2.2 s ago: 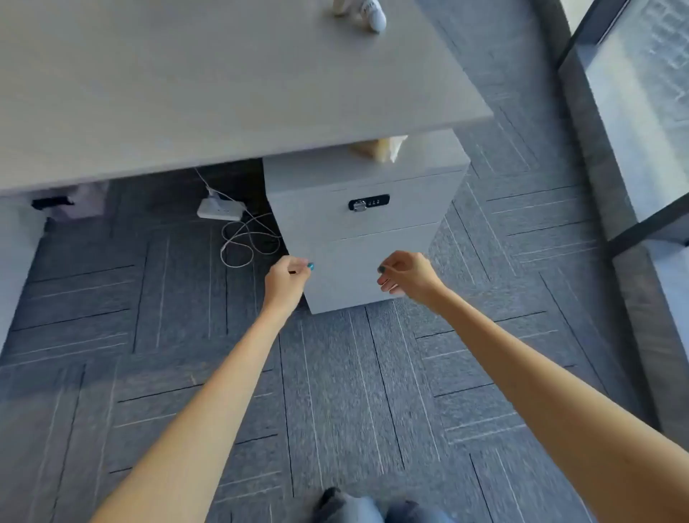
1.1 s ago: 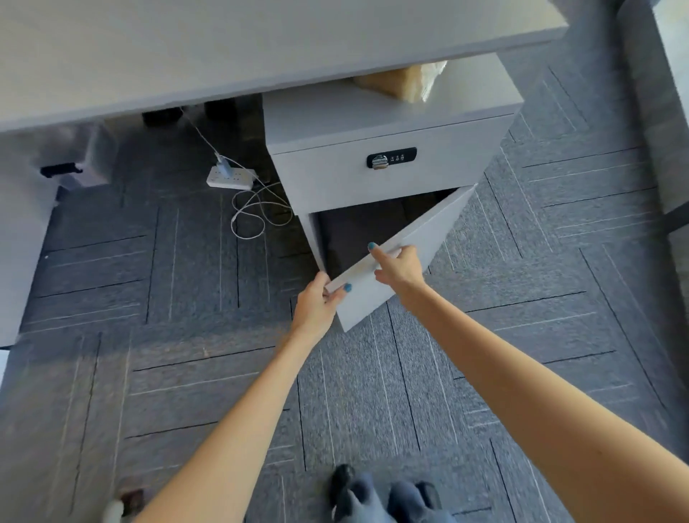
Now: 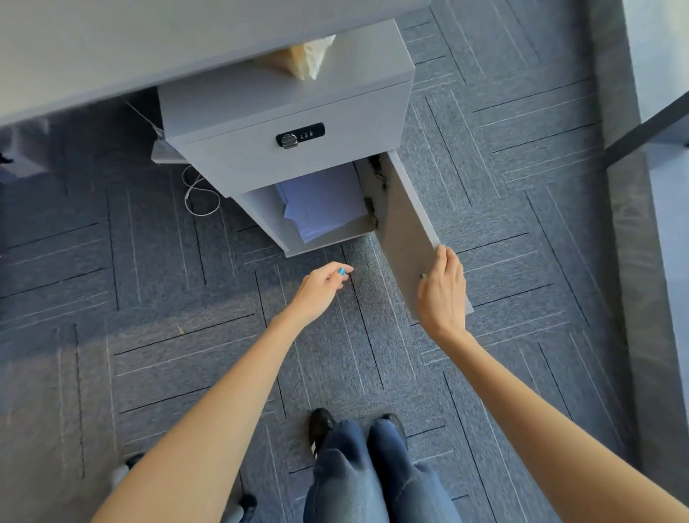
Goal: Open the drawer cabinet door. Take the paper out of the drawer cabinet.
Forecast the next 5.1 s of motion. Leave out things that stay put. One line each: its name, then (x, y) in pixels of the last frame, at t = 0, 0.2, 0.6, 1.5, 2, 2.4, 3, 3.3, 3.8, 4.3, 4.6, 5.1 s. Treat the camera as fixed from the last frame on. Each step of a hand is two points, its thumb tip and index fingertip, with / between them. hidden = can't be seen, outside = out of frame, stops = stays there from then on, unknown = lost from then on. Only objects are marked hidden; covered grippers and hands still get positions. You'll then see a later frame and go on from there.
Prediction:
gray cabinet door: (413, 239) (421, 227) stops
stack of white paper: (323, 202) (323, 202) (323, 202) (323, 202) (320, 203) (320, 202) (322, 201) (318, 207) (316, 215) (318, 243) (309, 275) hidden
left hand: (339, 272)/(353, 272) (339, 266)/(353, 265) (327, 245)/(335, 243) (303, 216)/(286, 206) (300, 216)/(286, 216) (309, 206)/(298, 211) (311, 212)/(308, 210) (302, 226)/(293, 222) (302, 233)/(289, 228) (294, 274)/(283, 256) (277, 321)/(262, 301) (100, 250)/(141, 233)
right hand: (431, 277)/(445, 247) (409, 283)/(412, 249) (372, 250)/(369, 236) (341, 230)/(337, 215) (342, 223)/(337, 217) (344, 223)/(338, 217) (350, 224)/(340, 217) (346, 211)/(356, 200) (336, 221)/(342, 212) (345, 263)/(353, 262) (361, 305)/(362, 294) (360, 231)/(358, 204)

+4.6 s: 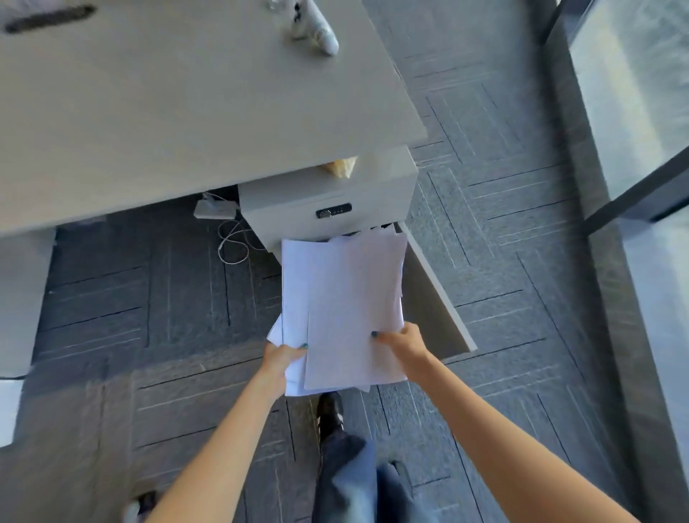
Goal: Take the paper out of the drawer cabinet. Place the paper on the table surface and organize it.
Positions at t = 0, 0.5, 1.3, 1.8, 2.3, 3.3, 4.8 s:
stack of white paper: (343, 313) (321, 226) outside outside outside outside outside
left hand: (308, 352)/(295, 336) (242, 288)/(252, 280) outside outside outside outside outside
right hand: (376, 341)/(377, 332) (388, 283)/(386, 269) outside outside outside outside outside

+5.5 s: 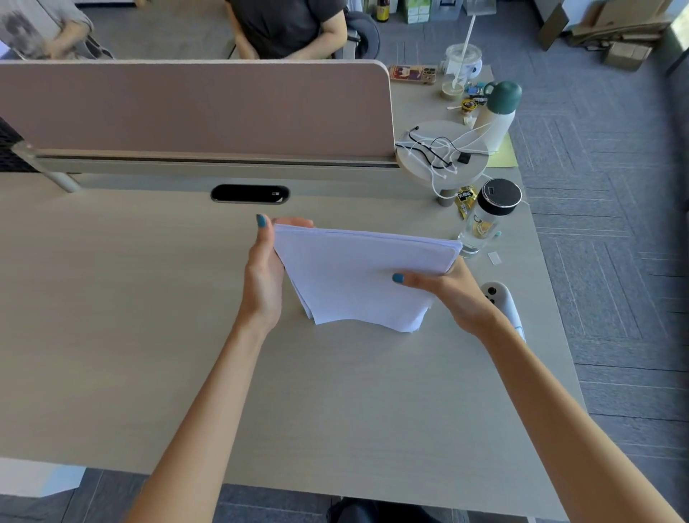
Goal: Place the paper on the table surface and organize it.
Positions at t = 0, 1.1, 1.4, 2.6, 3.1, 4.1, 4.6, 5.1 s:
stack of white paper: (364, 274) (371, 280) (366, 283) (320, 284) stops
left hand: (261, 216)/(308, 228) (330, 269)/(333, 248) (331, 277)/(333, 255) (307, 232)/(306, 234) (302, 237)/(290, 236) (271, 277)/(264, 260) (308, 281)/(311, 260) (310, 284)/(312, 262)
right hand: (400, 278)/(394, 253) (425, 260)/(431, 227) (431, 261)/(434, 210) (345, 240)/(346, 241) (356, 245)/(359, 246) (346, 299)/(365, 270) (330, 283)/(340, 259) (332, 288)/(341, 264)

